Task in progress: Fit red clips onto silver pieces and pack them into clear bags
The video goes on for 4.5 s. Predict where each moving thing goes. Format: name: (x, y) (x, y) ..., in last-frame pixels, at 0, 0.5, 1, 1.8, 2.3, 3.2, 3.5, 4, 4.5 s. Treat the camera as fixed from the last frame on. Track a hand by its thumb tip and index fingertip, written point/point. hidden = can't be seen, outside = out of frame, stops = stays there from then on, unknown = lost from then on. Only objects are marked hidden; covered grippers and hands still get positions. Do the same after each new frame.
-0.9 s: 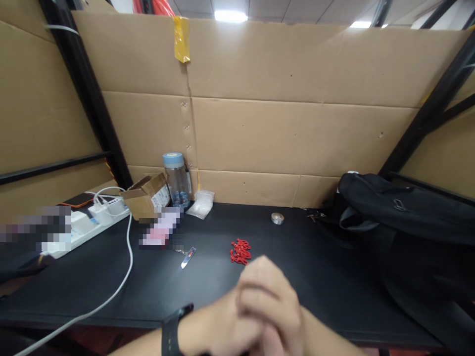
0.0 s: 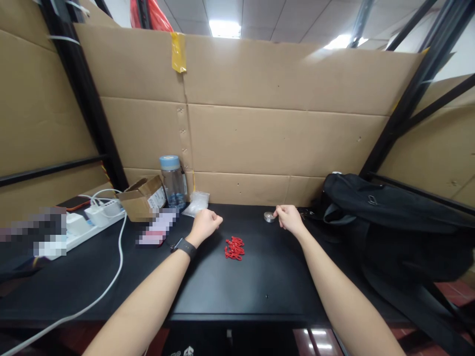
silver disc: hidden hidden hidden hidden hidden (241, 219) (240, 220) (239, 219) (247, 233)
small red clip: hidden hidden hidden (235, 225) (235, 222) (238, 219) (238, 220) (242, 220) (248, 228)
left hand: (220, 217)/(218, 228) (226, 229)/(227, 220) (233, 235)/(235, 231) (233, 225)/(232, 227) (236, 223)/(236, 224) (239, 221)/(240, 222) (238, 221)/(240, 222) (237, 221)/(238, 221) (240, 222)/(242, 220)
right hand: (276, 206)/(274, 217) (264, 219)/(262, 210) (267, 220)/(262, 214) (269, 218)/(265, 213) (270, 218)/(266, 211) (242, 229)/(242, 212) (241, 230)/(242, 213) (246, 221)/(246, 223) (248, 227)/(251, 231)

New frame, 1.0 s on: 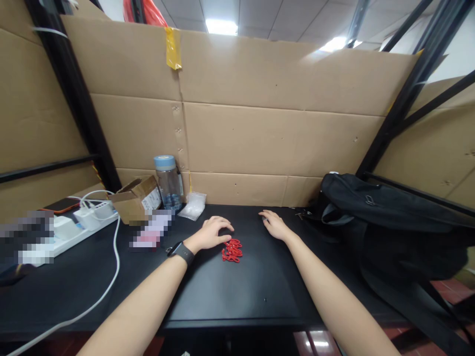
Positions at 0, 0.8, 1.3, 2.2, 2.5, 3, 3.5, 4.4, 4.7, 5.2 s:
silver disc: hidden hidden hidden (237, 220) (237, 221) (236, 219) (244, 234) (215, 223) (213, 224) (210, 227)
small red clip: hidden (232, 225) (232, 223) (235, 220) (235, 221) (239, 221) (245, 228) hidden hidden (211, 220)
left hand: (230, 236)/(232, 232) (230, 226)/(229, 228) (232, 223)/(233, 225) (236, 222)/(237, 223) (235, 222)/(237, 223) (234, 222)/(235, 222) (237, 223)/(239, 221) (219, 223)/(221, 219) (237, 236)/(238, 238) (236, 241)/(234, 243)
right hand: (265, 220)/(259, 214) (267, 218)/(262, 213) (267, 218)/(264, 211) (239, 230)/(239, 212) (238, 231)/(239, 214) (243, 222)/(243, 223) (246, 228)/(248, 232) (264, 217)/(263, 215) (267, 219)/(264, 216) (267, 217)/(265, 212)

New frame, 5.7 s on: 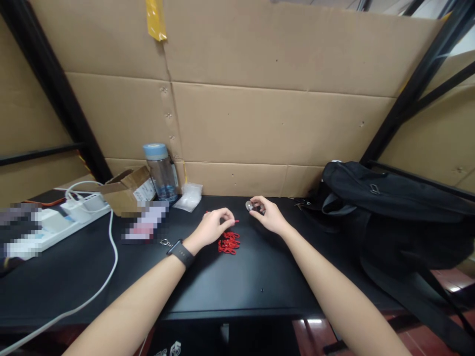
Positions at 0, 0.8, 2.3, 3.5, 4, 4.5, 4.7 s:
silver disc: (250, 206) (234, 213) stops
small red clip: (236, 222) (231, 214) stops
right hand: (251, 212)/(251, 203) (235, 223)/(236, 208) (236, 227)/(234, 210) (238, 224)/(239, 209) (236, 225)/(239, 210) stops

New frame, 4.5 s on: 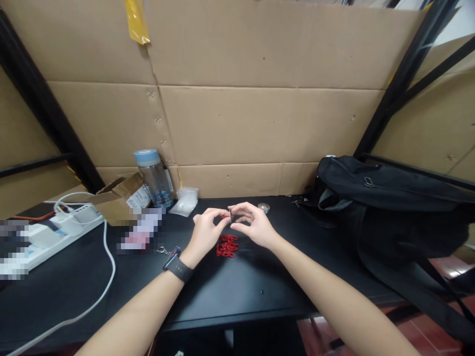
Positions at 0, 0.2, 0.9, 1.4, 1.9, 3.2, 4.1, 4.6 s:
silver disc: (230, 216) (230, 217) (230, 219) (235, 221) (218, 209) (217, 220) stops
small red clip: (226, 217) (226, 217) (232, 219) (237, 217) (217, 204) (219, 214) stops
small clear plastic bag: hidden hidden hidden hidden hidden (183, 201) (190, 205) (228, 206)
left hand: (228, 218)/(229, 218) (227, 219)/(230, 218) (230, 217)/(232, 221) (234, 231)/(237, 220) (216, 206)/(217, 206) (188, 214)/(193, 205) (180, 200)/(187, 193) (212, 213)/(221, 203)
right hand: (232, 227)/(234, 213) (232, 227)/(235, 215) (238, 219)/(235, 221) (242, 214)/(240, 217) (244, 214)/(240, 209) (256, 214)/(252, 207) (253, 216)/(248, 208) (238, 228)/(232, 223)

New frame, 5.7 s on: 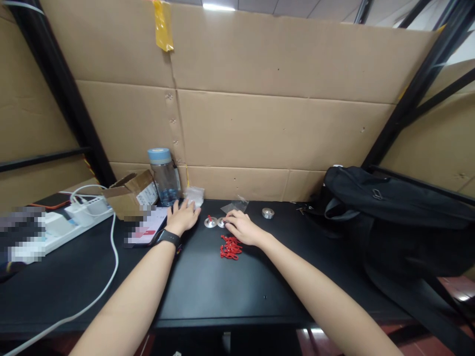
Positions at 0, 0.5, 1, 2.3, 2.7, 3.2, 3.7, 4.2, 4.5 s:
silver disc: (210, 222) (210, 222) (213, 223) (226, 209) (233, 213) (237, 214) (264, 202) (257, 208) (254, 219)
silver disc: (221, 222) (232, 222) (244, 227) (246, 203) (236, 213) (242, 213) (266, 202) (261, 209) (258, 219)
small red clip: (209, 218) (209, 218) (211, 219) (224, 209) (231, 213) (236, 216) (263, 200) (258, 206) (256, 217)
small red clip: hidden (234, 219) (245, 223) (248, 203) (238, 214) (245, 213) (267, 201) (262, 209) (259, 217)
small clear plastic bag: (235, 206) (235, 206) (235, 206) (235, 206) (235, 206) (235, 206) (233, 210) (228, 213) (239, 219)
left hand: (199, 208)/(194, 203) (202, 208)/(205, 206) (212, 219)/(211, 224) (224, 209)/(225, 210) (231, 213)/(232, 214) (235, 218)/(234, 216) (232, 219)/(236, 211) (235, 221)/(238, 219) (242, 232)/(247, 229)
right hand: (226, 225)/(221, 222) (236, 223)/(233, 225) (247, 225)/(243, 227) (252, 203)/(251, 205) (239, 213)/(239, 211) (238, 218)/(237, 208) (261, 205)/(260, 197) (257, 213)/(252, 204) (255, 226)/(251, 217)

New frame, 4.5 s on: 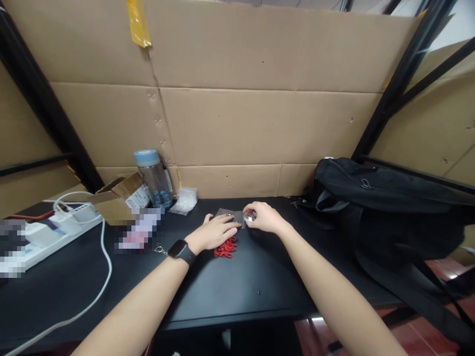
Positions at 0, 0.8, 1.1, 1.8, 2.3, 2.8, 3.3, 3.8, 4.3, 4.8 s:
silver disc: (249, 216) (243, 223) (240, 224) hidden hidden hidden hidden hidden hidden (230, 218)
silver disc: (252, 216) (245, 222) (242, 222) (240, 219) (238, 217) (237, 213) (239, 213) (237, 215) (235, 216) (232, 218)
small red clip: (250, 214) (243, 219) (241, 220) hidden hidden hidden hidden hidden hidden hidden
small red clip: (253, 214) (246, 219) (243, 219) hidden hidden hidden hidden hidden hidden hidden
left hand: (235, 229)/(241, 226) (238, 238)/(244, 233) (237, 238)/(244, 234) (236, 243)/(242, 234) (227, 234)/(231, 231) (226, 233)/(232, 232) (229, 234)/(235, 235) (220, 221)/(225, 214) (221, 214)/(222, 216) (223, 219)/(226, 217)
right hand: (249, 222)/(244, 214) (249, 228)/(244, 221) (243, 229)/(244, 218) (237, 221)/(238, 210) (237, 218)/(238, 208) (239, 217)/(235, 209) (240, 215)/(239, 209) (245, 224)/(241, 219) (240, 215)/(243, 217) (240, 222)/(233, 215)

